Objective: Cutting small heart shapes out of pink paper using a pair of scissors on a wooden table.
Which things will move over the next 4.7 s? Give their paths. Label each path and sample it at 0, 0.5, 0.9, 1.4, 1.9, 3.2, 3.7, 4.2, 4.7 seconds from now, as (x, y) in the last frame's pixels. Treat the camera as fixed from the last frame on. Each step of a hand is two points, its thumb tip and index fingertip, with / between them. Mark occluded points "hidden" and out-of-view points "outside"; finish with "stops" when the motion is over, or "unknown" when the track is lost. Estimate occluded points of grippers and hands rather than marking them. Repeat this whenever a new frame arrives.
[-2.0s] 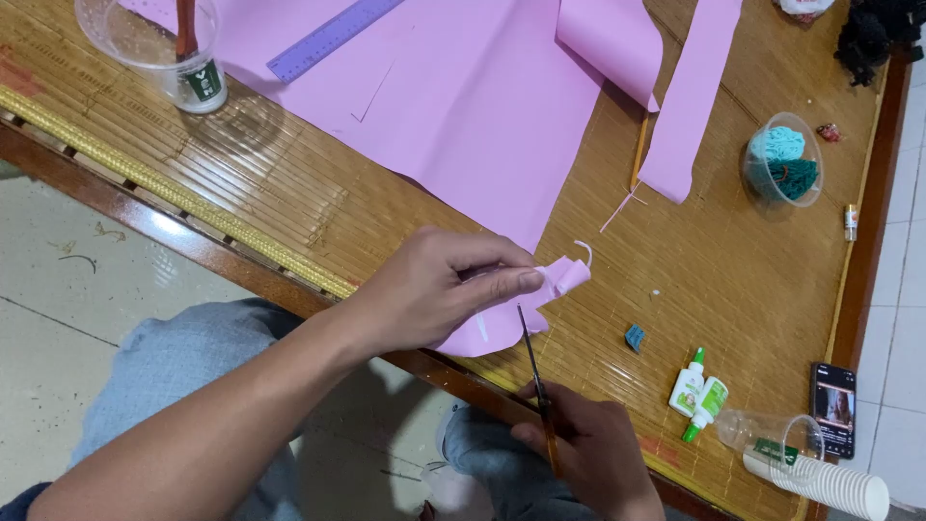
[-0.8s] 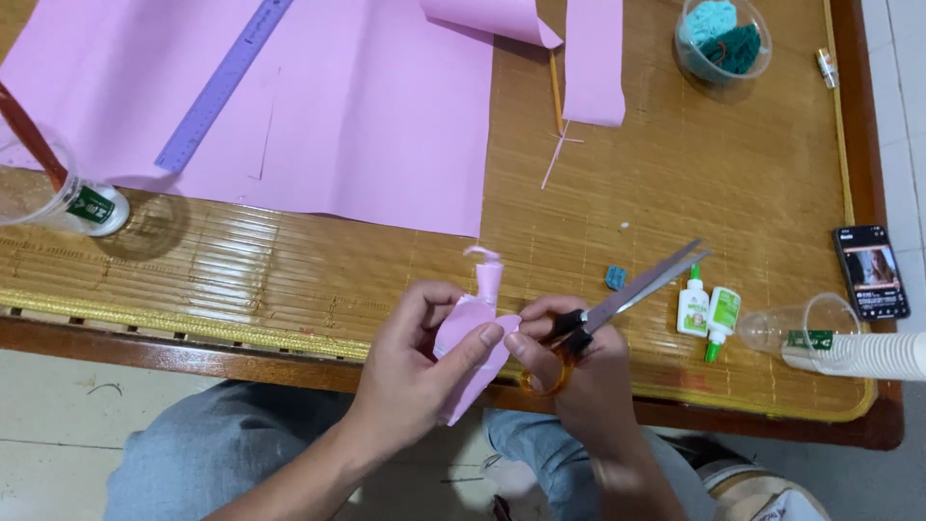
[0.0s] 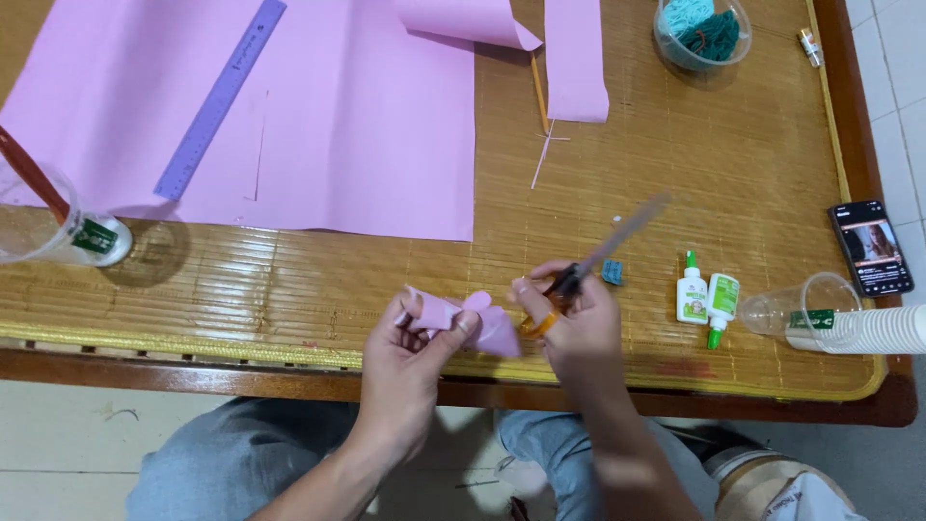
orange-handled scissors: (582, 271) (576, 264) (577, 269) (579, 272) (594, 281) (563, 319) (572, 295) (606, 277) (608, 452)
curled pink paper scrap: (472, 323) (479, 328) (490, 349) (493, 364) (482, 353) (460, 333) (471, 325) (478, 361) (403, 376)
left hand: (472, 321)/(429, 333) (456, 311)/(447, 310) (475, 328)/(466, 330) (478, 337)/(466, 331) (488, 327)/(487, 335) (459, 310)/(466, 304) (466, 315)/(463, 307) (497, 336)/(484, 290) (435, 361)/(432, 356)
right hand: (521, 285)/(532, 277) (518, 291)/(514, 279) (509, 317)/(509, 293) (514, 322)/(513, 296) (519, 319)/(524, 294) (547, 363)/(527, 323) (539, 340)/(526, 300) (551, 317)/(549, 283) (574, 474)/(548, 455)

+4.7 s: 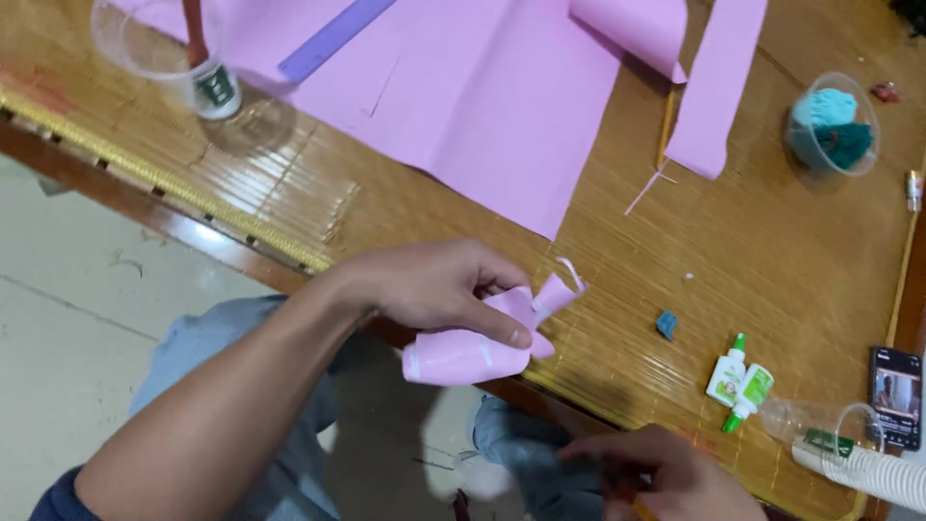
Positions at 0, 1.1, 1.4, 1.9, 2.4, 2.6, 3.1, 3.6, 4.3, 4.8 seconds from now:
orange-handled scissors: (625, 492) (559, 467) (557, 466) (556, 464) (556, 465) (558, 466) (558, 466) (565, 457) stops
curled pink paper scrap: (480, 344) (442, 372) (442, 372) (444, 371) (443, 371) (445, 371) (446, 369) (454, 357) stops
left hand: (523, 343)/(513, 336) (493, 395)/(472, 379) (492, 394)/(472, 379) (494, 391)/(476, 380) (493, 392)/(469, 375) (493, 392)/(468, 374) (496, 392)/(476, 378) (500, 372)/(497, 363) (501, 371)/(498, 362) (505, 380)/(493, 369)
right hand: (585, 499)/(559, 471) (545, 513)/(534, 499) (566, 509)/(535, 495) (568, 515)/(532, 495) (571, 514)/(531, 493) (578, 513)/(532, 493) (572, 515)/(530, 491) (568, 506)/(538, 482) (560, 511)/(540, 478) (561, 505)/(535, 481)

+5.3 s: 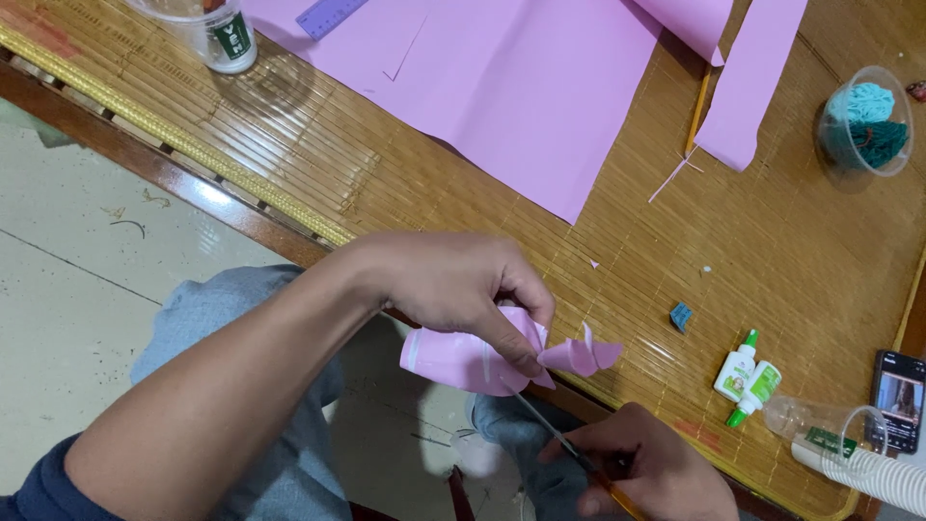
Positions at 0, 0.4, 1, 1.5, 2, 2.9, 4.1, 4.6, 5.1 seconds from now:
orange-handled scissors: (574, 452) (574, 458) (567, 465) (572, 459) (575, 449) (580, 431) (579, 395) (573, 384) (562, 377)
curled pink paper scrap: (483, 357) (482, 363) (481, 375) (480, 368) (484, 361) (498, 340) (529, 300) (531, 290) (532, 281)
left hand: (539, 375)/(518, 365) (539, 381)/(520, 373) (528, 402)/(527, 397) (537, 388)/(517, 380) (537, 372)/(523, 367) (556, 344)/(542, 343) (585, 261)/(548, 291) (583, 250)/(551, 276) (581, 237)/(523, 269)
right hand: (578, 503)/(544, 478) (578, 508)/(543, 471) (597, 512)/(548, 485) (577, 509)/(547, 478) (579, 503)/(550, 467) (575, 483)/(556, 453) (563, 440)/(554, 412) (552, 429)/(547, 400) (535, 417)/(534, 391)

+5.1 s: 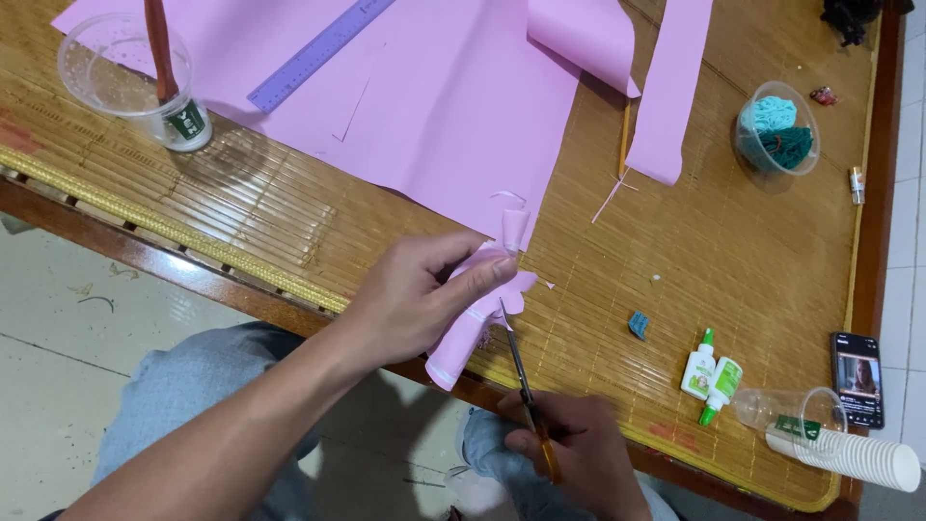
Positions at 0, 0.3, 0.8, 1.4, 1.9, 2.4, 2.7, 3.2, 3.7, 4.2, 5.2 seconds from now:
orange-handled scissors: (527, 395) (524, 395) (522, 392) (522, 391) (522, 387) (521, 388) (522, 389) (520, 389) (526, 390) (558, 410) (615, 387)
curled pink paper scrap: (473, 308) (474, 307) (484, 297) (483, 303) (483, 303) (485, 305) (485, 306) (484, 308) (481, 316) (525, 329) (520, 332)
left hand: (510, 265)/(466, 299) (507, 266)/(493, 297) (497, 252)/(493, 271) (501, 259)/(496, 274) (501, 257)/(496, 275) (502, 259)/(498, 277) (503, 260)/(497, 279) (498, 253)/(487, 280) (503, 261)/(488, 286) (513, 306)/(495, 318) (506, 318)/(481, 327)
right hand: (505, 437)/(504, 413) (499, 434)/(501, 412) (500, 434)/(501, 414) (505, 435)/(502, 417) (505, 433)/(500, 407) (502, 431)/(500, 410) (499, 430)/(503, 416) (498, 427)/(498, 411) (501, 427)/(503, 407) (518, 427)/(528, 430) (590, 419)/(578, 391)

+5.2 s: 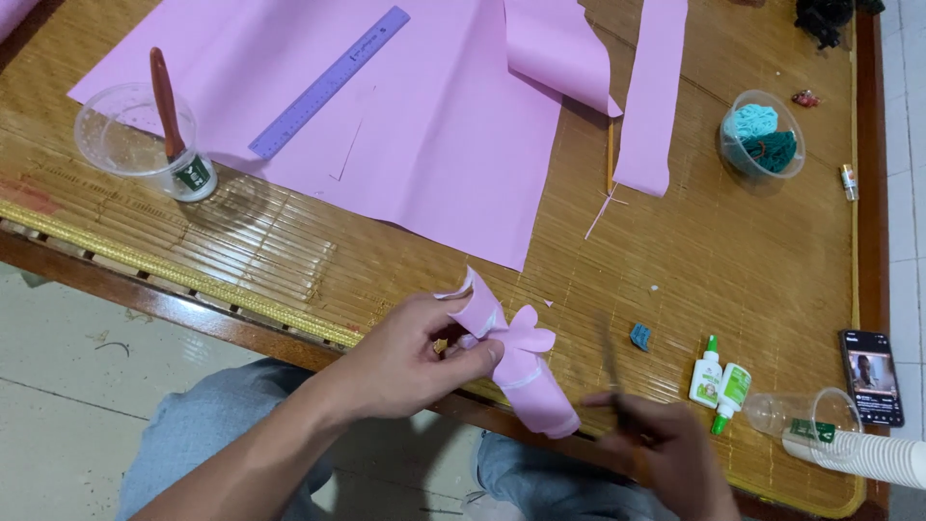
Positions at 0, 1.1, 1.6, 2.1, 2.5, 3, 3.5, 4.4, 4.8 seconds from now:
orange-handled scissors: (619, 405) (565, 429) (551, 416) (545, 416) (544, 416) (545, 415) (541, 410) (538, 400) (536, 395)
curled pink paper scrap: (514, 360) (510, 344) (512, 330) (509, 326) (507, 324) (509, 321) (510, 322) (508, 316) (511, 309)
left hand: (499, 347)/(476, 357) (524, 365)/(526, 384) (525, 361)/(512, 380) (522, 356)/(512, 379) (523, 354)/(511, 382) (525, 354)/(516, 376) (526, 353)/(517, 377) (522, 345)/(519, 364) (522, 337)/(525, 348)
right hand: (597, 440)/(583, 412) (547, 486)/(537, 439) (527, 463)/(526, 428) (519, 461)/(524, 433) (520, 462)/(525, 435) (520, 459)/(525, 433) (517, 457)/(520, 431) (512, 438)/(521, 425) (507, 428)/(520, 409)

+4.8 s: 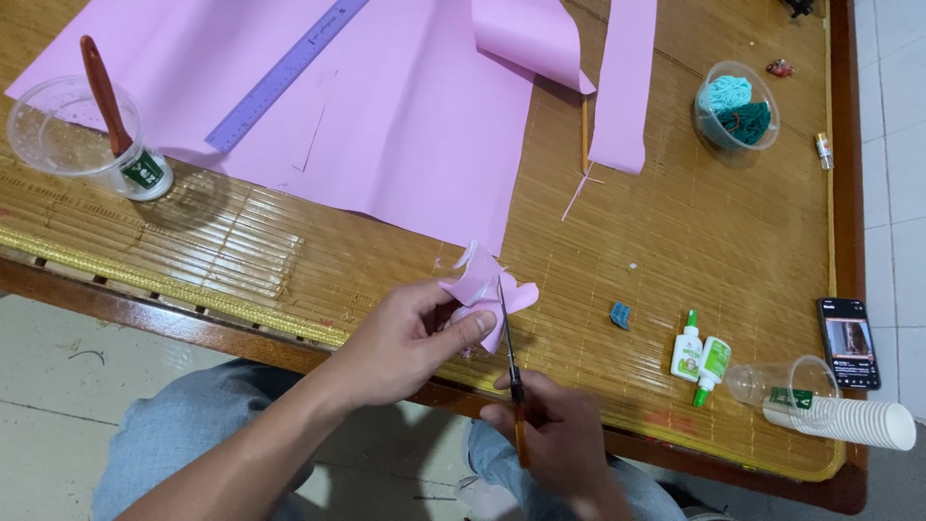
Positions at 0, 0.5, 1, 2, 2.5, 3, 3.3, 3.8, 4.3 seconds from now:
orange-handled scissors: (514, 376) (534, 361) (515, 362) (619, 320) (621, 327) (615, 330) (618, 327) (593, 332) (587, 325)
curled pink paper scrap: (479, 291) (459, 274) (465, 262) stops
small pink paper heart: hidden (544, 280) (522, 285) (507, 293) (535, 327) (529, 326) (532, 330) (518, 357) (517, 313)
left hand: (489, 318)/(494, 330) (469, 278)/(464, 278) (497, 289)/(528, 276) (496, 291)/(504, 275) (529, 344)/(530, 324) (521, 340)/(517, 335) (513, 341)/(513, 336) (509, 347)/(514, 344) (503, 307)/(503, 309)
right hand: (485, 411)/(499, 392) (503, 388)/(522, 371) (487, 398)/(493, 382) (563, 334)/(559, 324) (552, 329)/(561, 315) (543, 331)/(556, 313) (540, 334)/(562, 310) (532, 354)/(547, 322) (555, 341)/(536, 330)

